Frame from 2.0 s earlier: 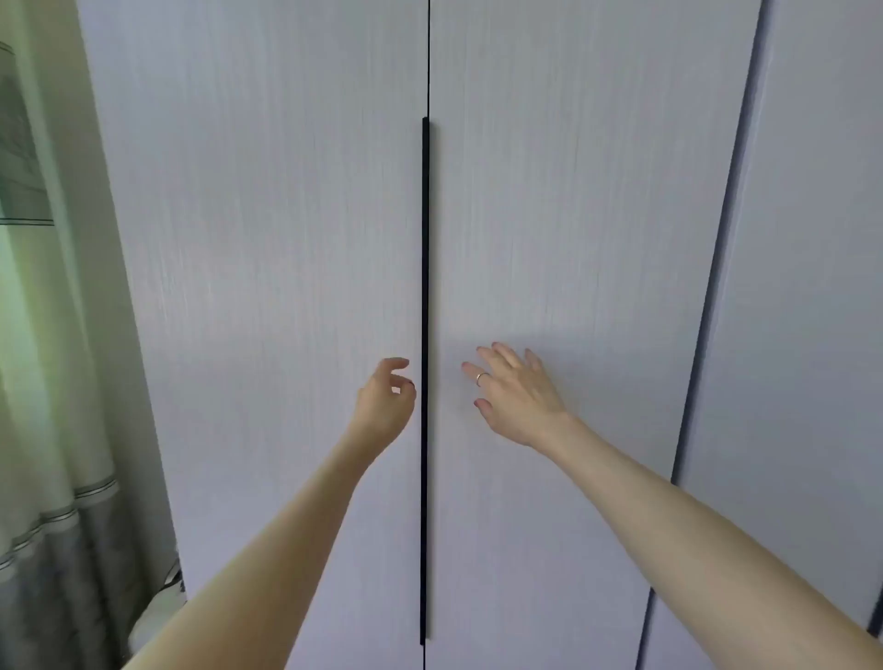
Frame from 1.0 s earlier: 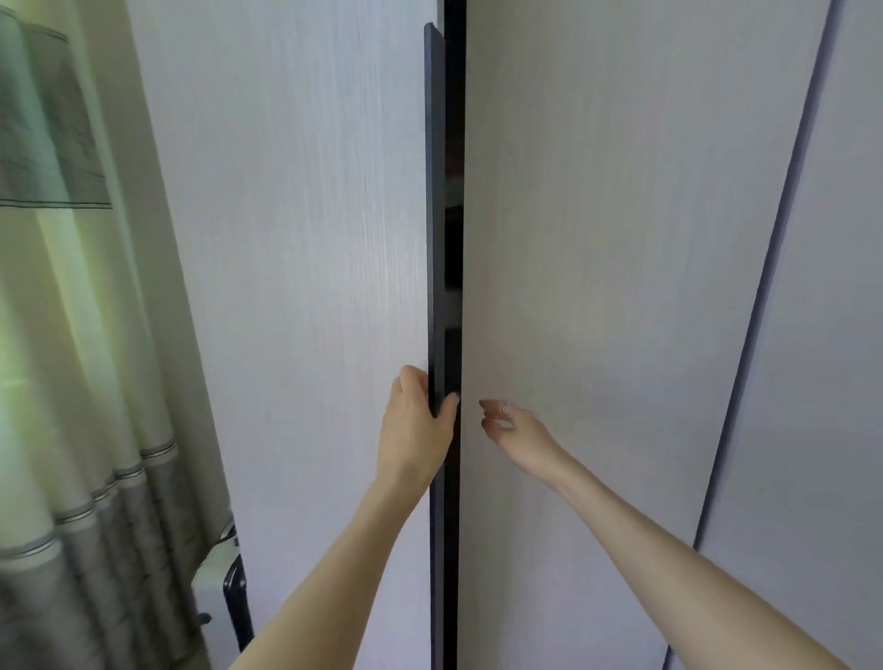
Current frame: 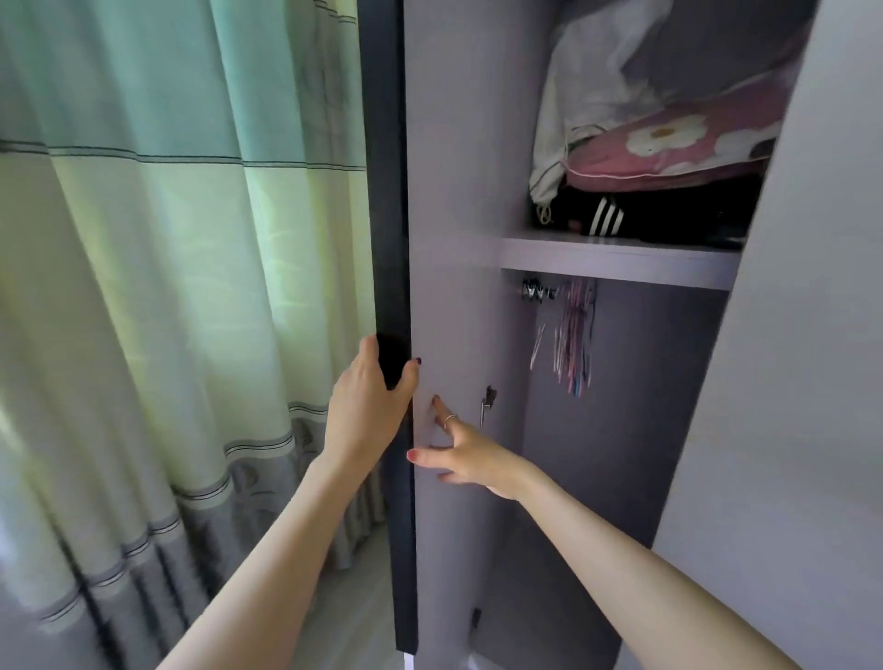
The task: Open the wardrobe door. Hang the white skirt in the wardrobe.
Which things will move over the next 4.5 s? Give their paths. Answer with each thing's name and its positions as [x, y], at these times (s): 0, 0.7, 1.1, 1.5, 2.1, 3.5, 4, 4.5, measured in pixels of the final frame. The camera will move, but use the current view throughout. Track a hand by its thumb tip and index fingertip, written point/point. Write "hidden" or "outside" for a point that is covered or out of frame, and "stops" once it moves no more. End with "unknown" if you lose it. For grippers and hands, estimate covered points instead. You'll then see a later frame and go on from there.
wardrobe door with long black handle: [441, 332] [422, 309] stops
plain wardrobe door without handle: [800, 373] [800, 373] [800, 373] [800, 373] outside outside outside outside
left hand: [414, 354]/[391, 353] [438, 367]/[453, 344] [672, 390]/[677, 375] [736, 341]/[719, 319] [767, 334]/[753, 345] outside outside outside
right hand: [402, 449]/[432, 390] [497, 427]/[483, 414] [762, 406]/[748, 396] [808, 357]/[825, 307] [826, 399]/[848, 344] outside outside unknown

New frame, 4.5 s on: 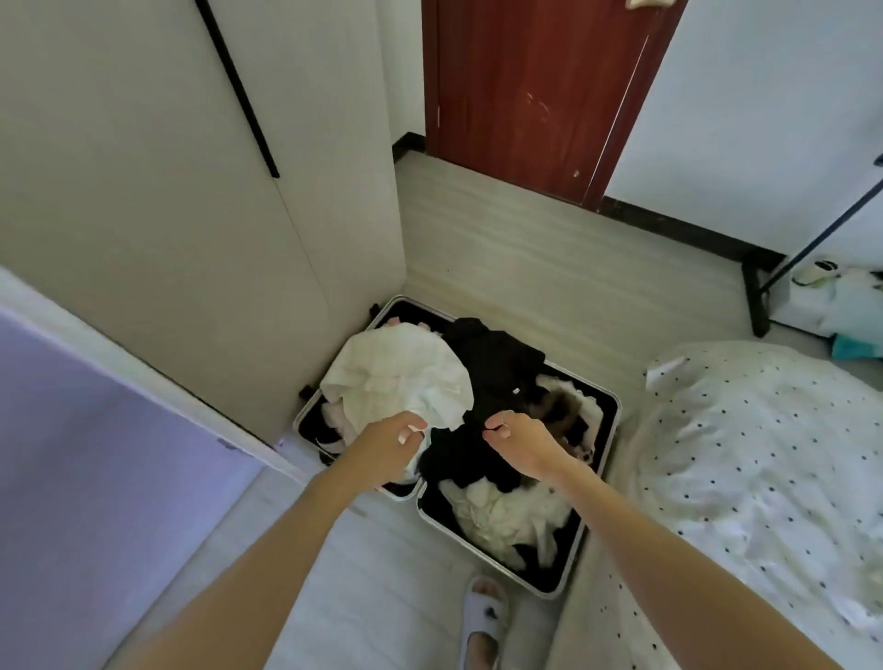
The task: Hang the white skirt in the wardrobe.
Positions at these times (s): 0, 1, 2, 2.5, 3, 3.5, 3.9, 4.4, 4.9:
white pleated skirt: [397, 380] [403, 378] [465, 400] [464, 435] [349, 609] outside outside outside outside
left hand: [418, 432]/[429, 429] [453, 413]/[457, 403] [469, 353]/[460, 359] [432, 375]/[421, 406] [257, 587]/[272, 585] unknown
right hand: [486, 430]/[485, 422] [489, 424]/[491, 413] [491, 377]/[481, 380] [477, 397]/[464, 389] [312, 562]/[304, 576] outside outside unknown

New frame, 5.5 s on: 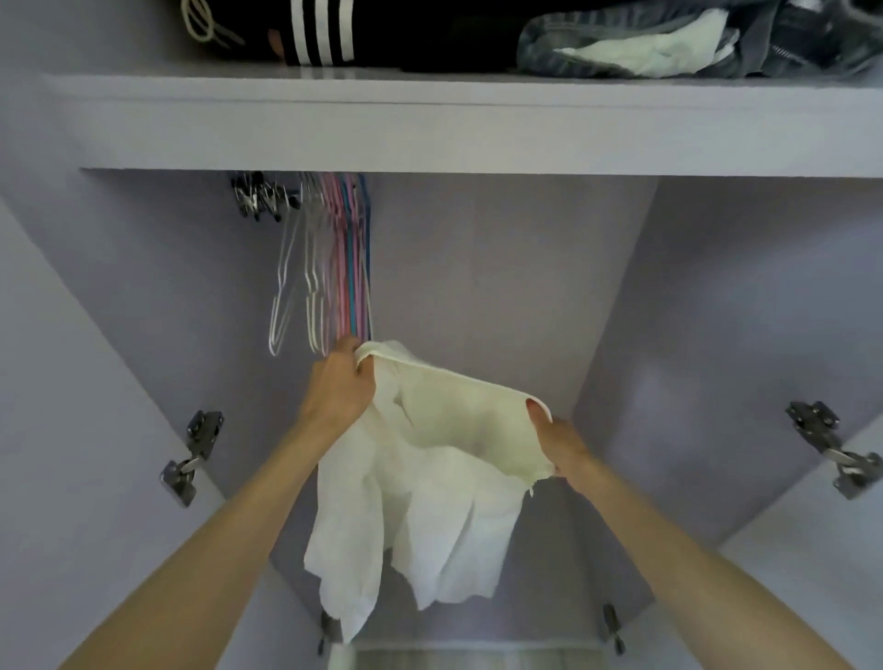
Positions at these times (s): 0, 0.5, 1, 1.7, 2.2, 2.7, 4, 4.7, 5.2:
white pleated skirt: [421, 477] [438, 492] [360, 498] [337, 509] [358, 504] [410, 524] [444, 503] [447, 483] [443, 487]
blue hanger: [366, 249] [366, 249] [366, 249] [371, 245] [454, 239] [517, 258] [524, 412] [541, 379] [528, 335]
left hand: [358, 355]/[364, 349] [344, 374]/[340, 384] [311, 379]/[322, 379] [268, 388]/[276, 388] [325, 389]/[330, 384] [383, 409]/[384, 406] [439, 378]/[431, 395] [454, 373]/[459, 366] [461, 332]/[441, 351]
right hand: [528, 399]/[524, 432] [544, 451]/[539, 433] [419, 344]/[419, 350] [340, 275]/[345, 281] [445, 263]/[426, 249] [506, 278]/[505, 273] [491, 362]/[490, 402] [515, 329]/[523, 350] [500, 429]/[471, 391]

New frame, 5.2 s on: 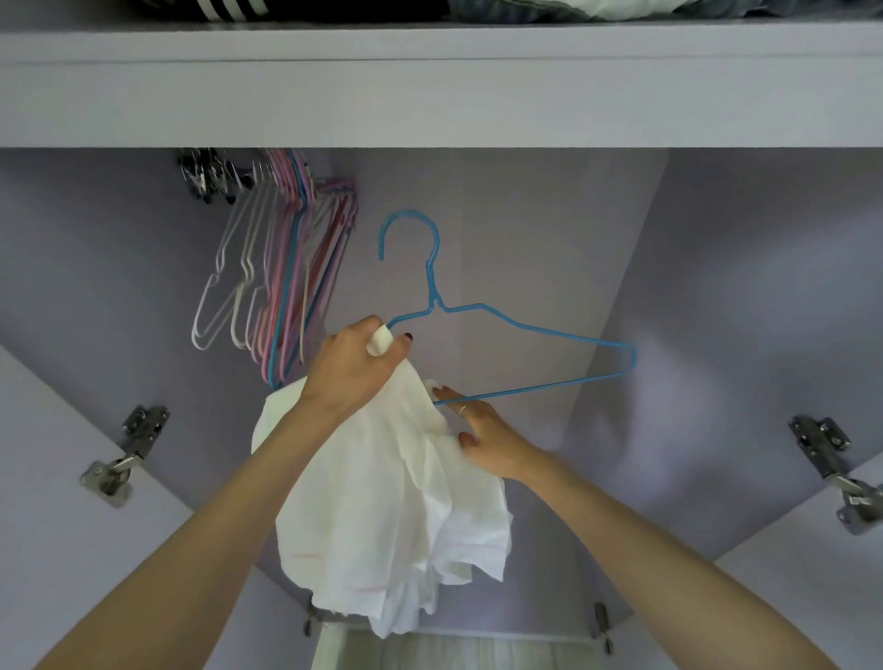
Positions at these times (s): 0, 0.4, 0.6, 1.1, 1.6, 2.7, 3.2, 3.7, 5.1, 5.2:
white pleated skirt: [386, 497] [380, 496] [384, 492] [418, 487] [426, 502] [402, 494] [394, 469] [429, 481] [585, 499] [574, 503]
blue hanger: [441, 345] [393, 335] [384, 359] [390, 384] [384, 383] [354, 398] [367, 398] [397, 391] [533, 385] [540, 388]
left hand: [406, 329]/[381, 352] [344, 322]/[342, 326] [330, 353]/[334, 339] [340, 390]/[350, 373] [342, 387]/[366, 364] [338, 372]/[340, 397] [352, 361]/[355, 381] [414, 356]/[385, 355] [447, 356]/[442, 389] [454, 349]/[450, 383]
right hand: [463, 432]/[435, 389] [472, 456]/[482, 431] [498, 428]/[504, 412] [533, 399]/[538, 389] [545, 368]/[532, 376] [518, 377]/[517, 364] [509, 380]/[507, 338] [515, 381]/[545, 391] [648, 364]/[704, 387] [660, 371]/[701, 390]

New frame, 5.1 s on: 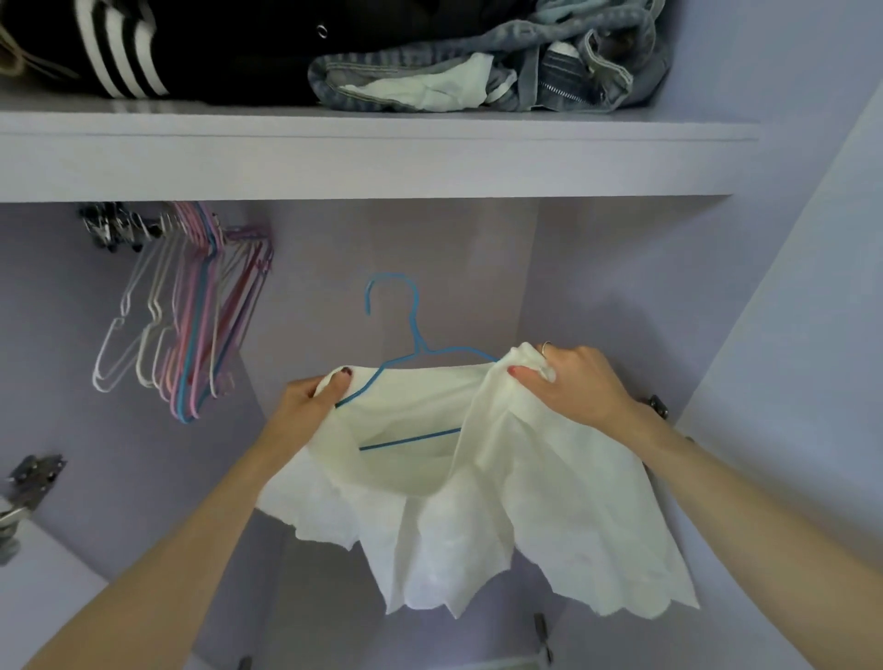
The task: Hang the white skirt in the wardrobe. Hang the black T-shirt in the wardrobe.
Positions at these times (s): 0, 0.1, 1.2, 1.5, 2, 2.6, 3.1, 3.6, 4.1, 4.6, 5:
white pleated skirt: [476, 483] [469, 488] [571, 379] [551, 374] [542, 340] stops
blue hanger: [418, 387] [424, 389] [597, 226] [590, 239] stops
left hand: [349, 372]/[347, 403] [354, 365]/[354, 397] [428, 221]/[430, 136] [436, 221]/[432, 133] [429, 273]/[442, 194] outside outside outside outside outside outside
right hand: [508, 362]/[551, 375] [519, 366]/[551, 379] [610, 247]/[599, 258] [600, 285]/[598, 293] [612, 316]/[623, 314] outside outside outside outside outside outside

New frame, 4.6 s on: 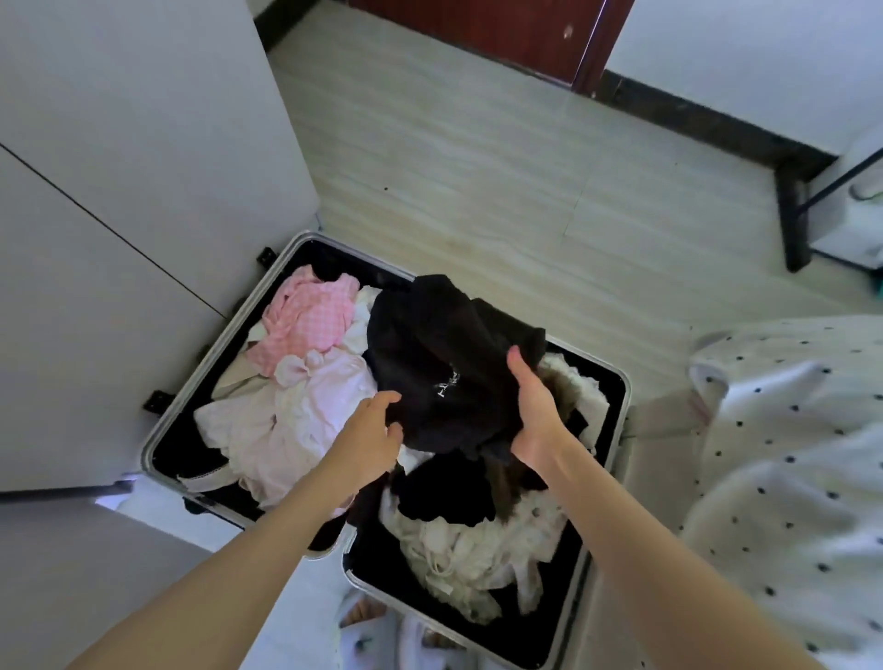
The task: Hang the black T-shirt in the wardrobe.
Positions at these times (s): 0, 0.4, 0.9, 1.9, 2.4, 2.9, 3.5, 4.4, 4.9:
black T-shirt: [453, 366] [546, 394] hidden hidden hidden hidden hidden hidden hidden
left hand: [397, 418]/[399, 388] [371, 280]/[396, 190] unknown
right hand: [500, 348]/[475, 362] [645, 200]/[591, 179] unknown

